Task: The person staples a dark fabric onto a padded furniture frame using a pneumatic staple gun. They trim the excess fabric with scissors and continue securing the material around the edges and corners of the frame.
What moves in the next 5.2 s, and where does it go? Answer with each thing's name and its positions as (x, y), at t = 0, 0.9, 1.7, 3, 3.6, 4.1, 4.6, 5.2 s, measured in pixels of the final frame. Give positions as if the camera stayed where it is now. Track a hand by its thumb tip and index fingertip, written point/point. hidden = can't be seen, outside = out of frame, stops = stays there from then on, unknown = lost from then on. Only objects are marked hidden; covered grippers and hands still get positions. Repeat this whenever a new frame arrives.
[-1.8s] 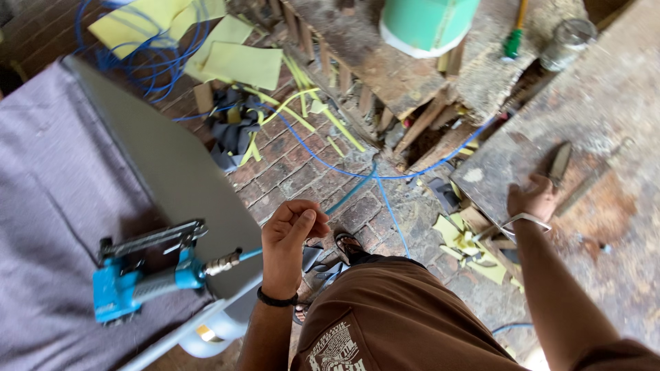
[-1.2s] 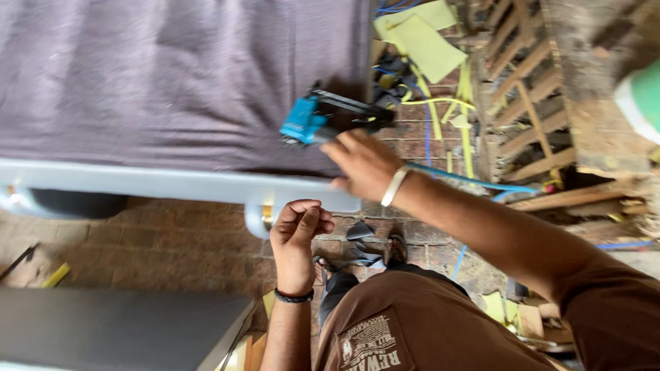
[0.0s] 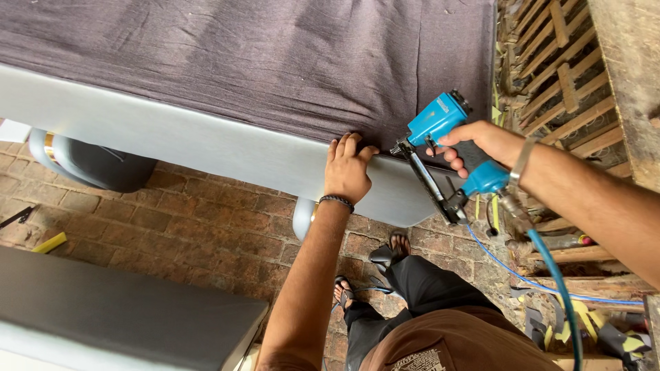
blue pneumatic staple gun: (452, 149) (423, 127) (357, 117) (270, 98) (238, 96) (226, 94) (322, 128) (391, 123)
left hand: (358, 167)/(374, 150) (322, 171)/(312, 148) (295, 135)/(298, 119) (204, 112)/(207, 99) (154, 90)/(158, 82) (130, 77)/(138, 75) (176, 83)/(181, 82) (264, 127)/(268, 117)
right hand: (440, 142)/(434, 152) (407, 124)/(404, 136) (339, 109)/(347, 127) (240, 82)/(249, 103) (202, 74)/(215, 96) (185, 70)/(197, 89) (283, 111)/(295, 122) (362, 125)/(374, 95)

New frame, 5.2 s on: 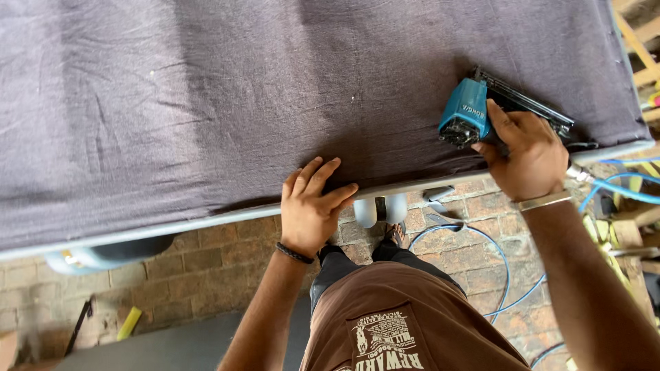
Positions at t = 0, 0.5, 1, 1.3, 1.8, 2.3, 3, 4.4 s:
blue pneumatic staple gun: (493, 111) (465, 131) stops
large metal scissors: hidden hidden hidden outside outside outside outside (462, 162)
left hand: (353, 199)/(354, 187) (352, 194)/(360, 186) (426, 188)/(436, 184) (570, 221)/(590, 223) outside outside outside (391, 187)/(403, 191)
right hand: (475, 142)/(488, 101) (462, 161)/(460, 124) (503, 181)/(518, 151) outside outside outside outside (489, 125)/(529, 149)

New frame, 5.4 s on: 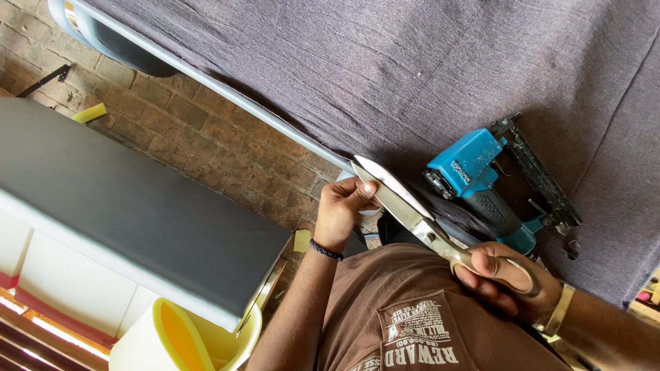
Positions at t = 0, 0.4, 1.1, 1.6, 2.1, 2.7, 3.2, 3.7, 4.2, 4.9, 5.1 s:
large metal scissors: (433, 235) (429, 237) (410, 249) (422, 238) (397, 232) (418, 247) (419, 258) (416, 244) (404, 238) (434, 279) (489, 285)
left hand: (372, 182)/(379, 190) (366, 181)/(373, 192) (365, 181)/(364, 193) (369, 182)/(373, 191) (367, 190)/(364, 198) (338, 165)/(346, 157) (336, 163)/(342, 160) (333, 166)/(336, 158) (325, 164)/(329, 150) (388, 164)/(404, 168) (383, 160)/(398, 163)
right hand: (479, 249)/(481, 285) (479, 253)/(472, 293) (457, 274)/(438, 300) (458, 263)/(460, 289) (425, 279)/(423, 287) (439, 292)/(450, 307) (466, 282)/(464, 315) (450, 267)/(456, 297) (401, 267)/(416, 269) (424, 326)/(445, 326) (478, 326)/(491, 331)

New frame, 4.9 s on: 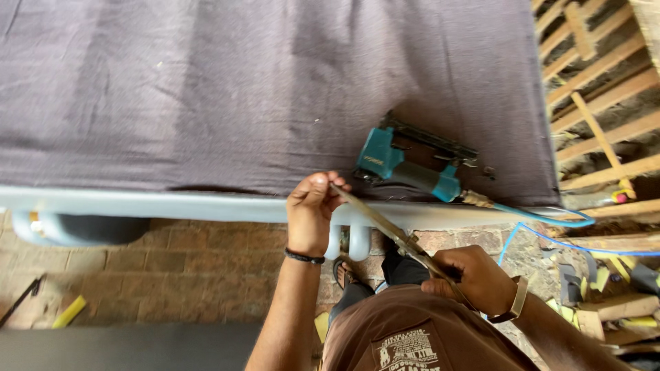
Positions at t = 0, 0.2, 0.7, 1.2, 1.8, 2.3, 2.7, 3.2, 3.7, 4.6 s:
blue pneumatic staple gun: (410, 163) (410, 163) (410, 163) (410, 163) (337, 160) (170, 161) (125, 153) (147, 173) (76, 159) (43, 156)
large metal scissors: (404, 241) (446, 224) (471, 100) (463, 113) hidden hidden hidden hidden hidden hidden
left hand: (320, 175)/(333, 173) (318, 177)/(328, 174) (357, 220)/(368, 218) (266, 292)/(272, 280) (185, 340)/(191, 330) (135, 295)/(140, 284) (65, 211)/(56, 185) (70, 192)/(79, 180) (61, 186)/(70, 177) (31, 186)/(40, 171)
right hand: (426, 288)/(444, 281) (466, 264)/(482, 264) (496, 126)/(504, 107) (448, 188)/(437, 155) (343, 196)/(331, 169) (167, 168)/(179, 171) (119, 158)/(134, 165) (136, 170)/(157, 188) (72, 156)/(88, 176) (35, 148)/(58, 172)

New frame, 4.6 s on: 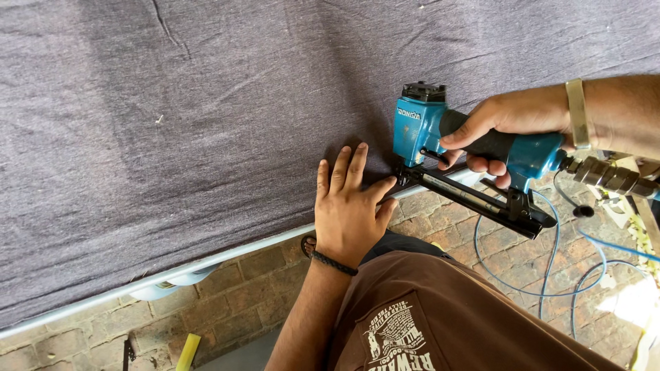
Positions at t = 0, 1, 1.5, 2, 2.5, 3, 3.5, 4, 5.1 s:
blue pneumatic staple gun: (462, 149) (493, 148) (428, 162) (363, 180) (365, 174) (313, 188) (278, 196) (292, 160) (332, 141)
left hand: (395, 199)/(389, 181) (378, 205)/(379, 171) (276, 246)/(270, 227) (267, 246)/(271, 223) (265, 247)/(264, 223) (223, 266)/(216, 237) (201, 288)/(186, 265) (218, 281)/(214, 274) (209, 241)/(205, 231)
right hand: (448, 144)/(465, 165) (473, 140)/(481, 167) (416, 168)/(416, 173) (345, 186)/(354, 189) (349, 182)/(362, 189) (298, 193)/(307, 207) (267, 201)/(270, 219) (284, 179)/(284, 182) (342, 180)/(314, 134)

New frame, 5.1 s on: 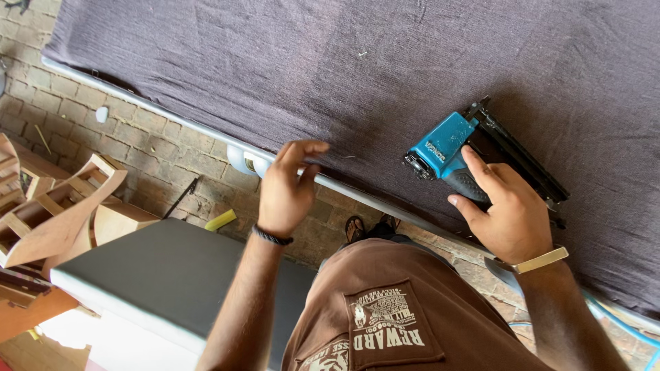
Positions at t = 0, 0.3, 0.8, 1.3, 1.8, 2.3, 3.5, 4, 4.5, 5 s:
blue pneumatic staple gun: (474, 165) (474, 162) (469, 162) (469, 166) (321, 162) (257, 159) (199, 104) (216, 99) (319, 152) (319, 167)
left hand: (326, 162)/(329, 153) (357, 190)/(349, 174) (335, 184)/(338, 176) (252, 151)/(240, 133) (214, 140)/(209, 120) (203, 131)/(202, 108) (166, 114)/(153, 93) (138, 105)/(143, 90) (215, 144)/(226, 125) (198, 133)/(201, 112)
right hand: (453, 199)/(466, 148) (452, 199)/(465, 148) (452, 201)/(468, 150) (452, 199)/(476, 135) (305, 182)/(322, 175) (238, 175)/(256, 176) (182, 96)/(201, 115) (201, 102)/(220, 115) (295, 163)/(309, 169) (298, 170)/(319, 169)

